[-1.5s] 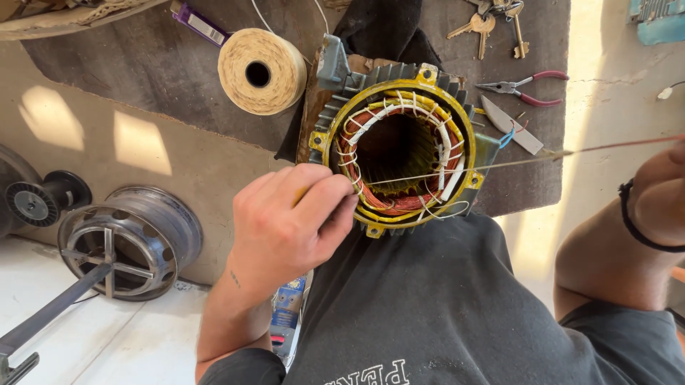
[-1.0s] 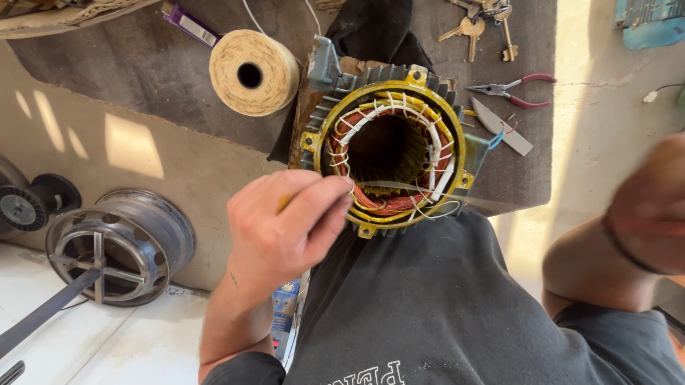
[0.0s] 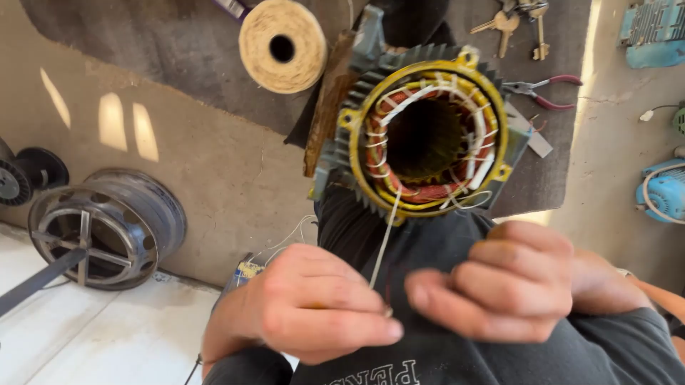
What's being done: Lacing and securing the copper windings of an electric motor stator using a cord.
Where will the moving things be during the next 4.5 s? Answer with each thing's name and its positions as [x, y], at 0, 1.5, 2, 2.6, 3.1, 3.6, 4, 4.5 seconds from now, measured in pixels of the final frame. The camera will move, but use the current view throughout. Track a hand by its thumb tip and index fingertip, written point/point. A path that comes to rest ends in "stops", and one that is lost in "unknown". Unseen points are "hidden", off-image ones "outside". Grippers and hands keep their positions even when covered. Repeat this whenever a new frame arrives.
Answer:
white lacing cord: [384, 242] [442, 168] [431, 160] [425, 148] [429, 161] [433, 152] [429, 175] [419, 197]
copper wire lacing needle: [389, 291] [401, 220] [387, 213] hidden hidden hidden hidden hidden
left hand: [376, 337]/[397, 332] [420, 115]/[432, 136] [402, 120]/[415, 132] [395, 120]/[415, 134] [395, 122]/[413, 136] [399, 132]/[413, 143] [396, 130]/[411, 144] [380, 157]/[398, 171]
right hand: [417, 273]/[419, 279] [442, 191]/[446, 215] [431, 182]/[437, 212] [416, 173]/[436, 195] [419, 188]/[438, 200] [415, 182]/[432, 194] [394, 213]/[430, 203] [385, 217]/[426, 212]

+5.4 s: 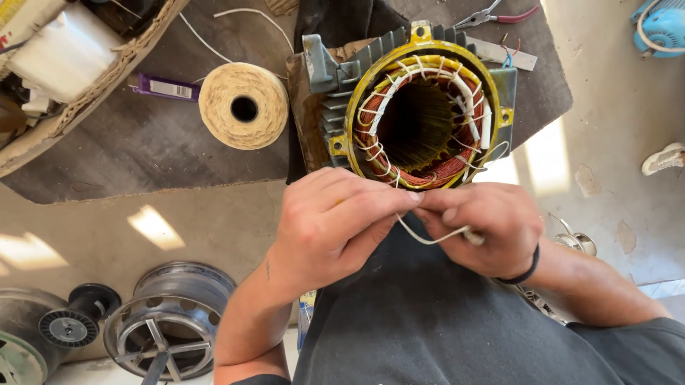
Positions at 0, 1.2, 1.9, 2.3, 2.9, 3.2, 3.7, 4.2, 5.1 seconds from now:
white lacing cord: [426, 241] [424, 169] [422, 148] [449, 174] [400, 209] [397, 213] [421, 165] [434, 134] [439, 150]
left hand: [394, 205]/[412, 199] [448, 205]/[461, 190] [426, 158]/[434, 158] [442, 158]/[443, 203] [417, 194]/[388, 156] [421, 193]/[379, 156] [414, 198]/[398, 171] [453, 189]/[443, 188] [437, 189]/[421, 192]
right hand: [418, 214]/[451, 222] [454, 125]/[477, 125] [552, 50]/[526, 54] [528, 148]/[502, 127] [418, 233]/[420, 187] [415, 208]/[421, 184] [468, 155]/[473, 147] [497, 142]/[509, 119] [495, 159]/[507, 145]

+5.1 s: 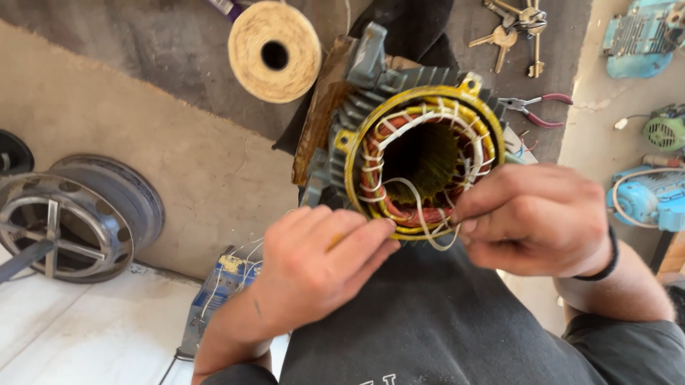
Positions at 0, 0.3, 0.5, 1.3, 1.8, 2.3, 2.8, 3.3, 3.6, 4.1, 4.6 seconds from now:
white lacing cord: [420, 205] [422, 213] [419, 214] [415, 231] [417, 203] [418, 201] [414, 204] [412, 213] [414, 222] [393, 245] [386, 245]
copper wire lacing needle: hidden [441, 223] [434, 219] [435, 234] [430, 230] [431, 229] [426, 234] [408, 243] hidden hidden hidden
left hand: [399, 238]/[384, 232] [421, 221]/[406, 225] [403, 216]/[401, 216] [403, 221]/[406, 221] [408, 225]/[414, 222] [409, 224]/[413, 220] [405, 236]/[403, 231] [393, 237]/[393, 230] [399, 245]/[399, 233] [383, 240]/[388, 229] [376, 248]/[381, 240]
right hand: [461, 240]/[476, 234] [463, 242]/[476, 230] [464, 247]/[468, 233] [460, 251]/[454, 236] [449, 224]/[441, 230] [454, 223]/[443, 227] [439, 223]/[436, 232] [418, 265]/[417, 260] [417, 259]/[402, 255] [416, 172]/[429, 192] [410, 185]/[420, 203]

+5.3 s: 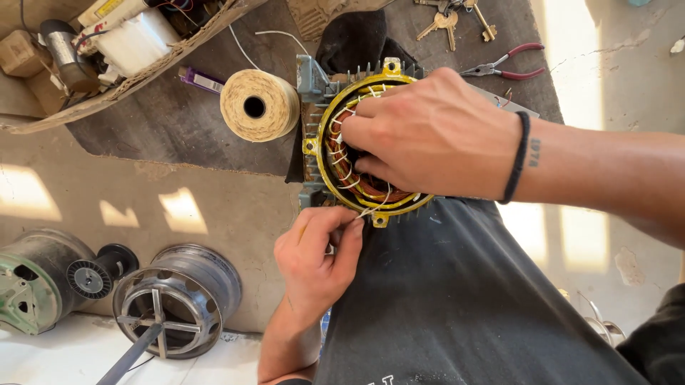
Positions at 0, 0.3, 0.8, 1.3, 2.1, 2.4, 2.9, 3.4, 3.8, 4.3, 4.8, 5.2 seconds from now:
white lacing cord: [372, 210] [376, 210] [387, 173] [391, 170] [395, 225] [404, 205] [401, 183] [402, 159] [378, 143] [383, 152] [392, 159] [378, 159]
copper wire lacing needle: hidden hidden [406, 122] [413, 123] [417, 256] [411, 224] [398, 224] [401, 201] [403, 184] hidden hidden hidden
left hand: [354, 217]/[354, 220] [356, 221]/[356, 219] [381, 215]/[374, 204] [373, 201]/[372, 192] [383, 210]/[402, 210] [390, 206]/[404, 201] [378, 195]/[381, 184] [382, 168]/[390, 159] [363, 153]/[369, 134] [357, 154]/[367, 140] [368, 163]/[383, 142] [358, 157]/[365, 145]
right hand: [366, 152]/[382, 141] [369, 152]/[377, 147] [419, 88]/[451, 83] [441, 71]/[443, 80] [495, 298]/[462, 293] [431, 227]/[421, 213] [419, 200]/[427, 202] [412, 171]/[427, 178] [391, 153]/[406, 169] [395, 177]/[414, 176] [389, 199]/[414, 192] [381, 193]/[400, 189]

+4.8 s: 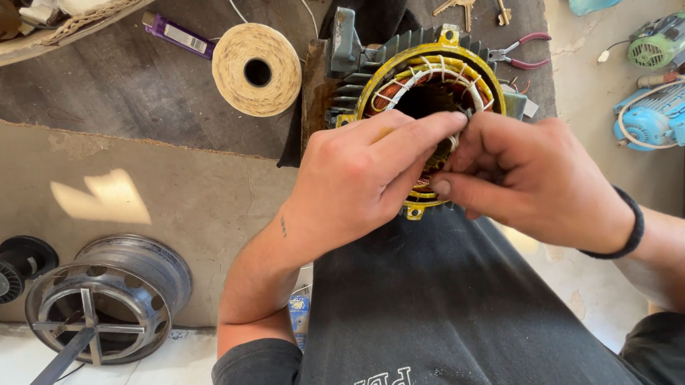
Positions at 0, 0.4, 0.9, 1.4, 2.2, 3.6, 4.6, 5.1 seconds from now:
white lacing cord: [454, 141] [435, 140] [450, 157] [439, 139] [440, 144] [450, 159] [468, 192] [436, 163]
left hand: [429, 144]/[457, 119] [420, 136]/[433, 122] [435, 149]/[451, 135] [427, 137]/[439, 120] [420, 134]/[429, 127] [435, 151]/[445, 142] [450, 188]/[458, 188] [462, 203]/[462, 204]
right hand: [438, 186]/[469, 180] [425, 180]/[450, 175] [444, 192]/[463, 181] [429, 177]/[459, 175] [428, 184]/[476, 177] [438, 185]/[469, 186] [464, 187]/[457, 178] [485, 166]/[462, 148]

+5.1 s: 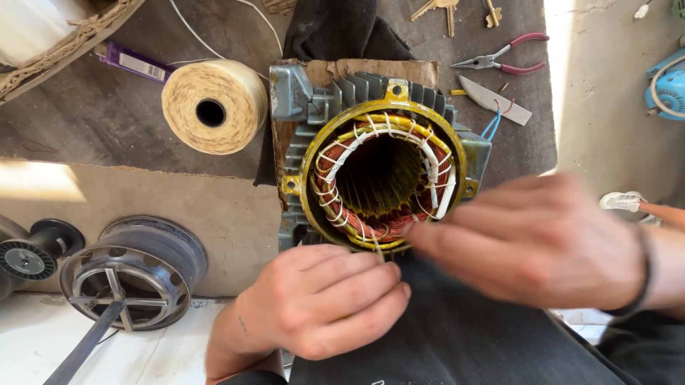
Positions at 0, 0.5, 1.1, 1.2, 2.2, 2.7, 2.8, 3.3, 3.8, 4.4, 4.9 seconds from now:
left hand: [396, 300]/[401, 293] [397, 298]/[398, 290] [384, 248]/[371, 227] [388, 245]/[376, 231] [400, 254]/[398, 223] [376, 257]/[375, 242] [374, 256]/[374, 242] [389, 222]/[388, 227] [414, 207]/[400, 225] [419, 220]/[418, 224] [458, 286]/[492, 277]
right hand: [427, 255]/[407, 230] [386, 182]/[398, 215] [370, 161]/[387, 187] [363, 171]/[380, 192] [460, 340]/[456, 327] unknown

